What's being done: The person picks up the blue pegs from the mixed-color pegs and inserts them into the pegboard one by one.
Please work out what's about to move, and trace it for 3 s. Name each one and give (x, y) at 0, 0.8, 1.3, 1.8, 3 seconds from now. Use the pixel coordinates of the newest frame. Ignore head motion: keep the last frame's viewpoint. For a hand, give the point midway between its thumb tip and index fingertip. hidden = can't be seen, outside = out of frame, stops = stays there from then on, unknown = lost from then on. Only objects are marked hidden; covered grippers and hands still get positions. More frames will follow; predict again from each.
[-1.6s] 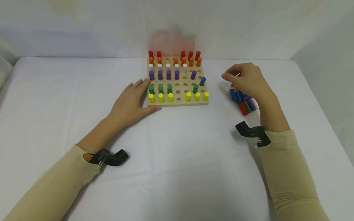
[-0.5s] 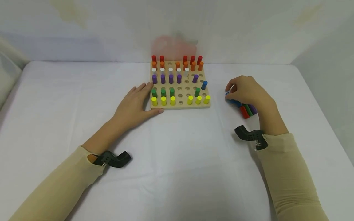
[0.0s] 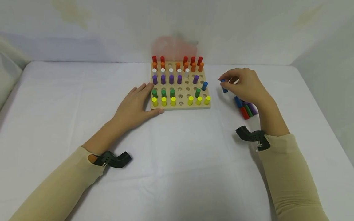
blue peg: (224, 86) (207, 78) (201, 83) (199, 86) hidden
right hand: (218, 81) (204, 73) (199, 77) (195, 81) unknown

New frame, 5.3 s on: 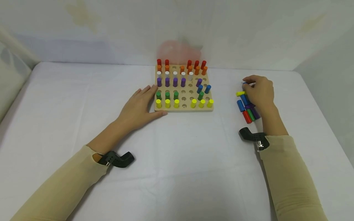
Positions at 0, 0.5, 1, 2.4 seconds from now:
blue peg: (245, 85) (249, 77) (242, 73) hidden
right hand: (242, 81) (246, 67) (238, 65) unknown

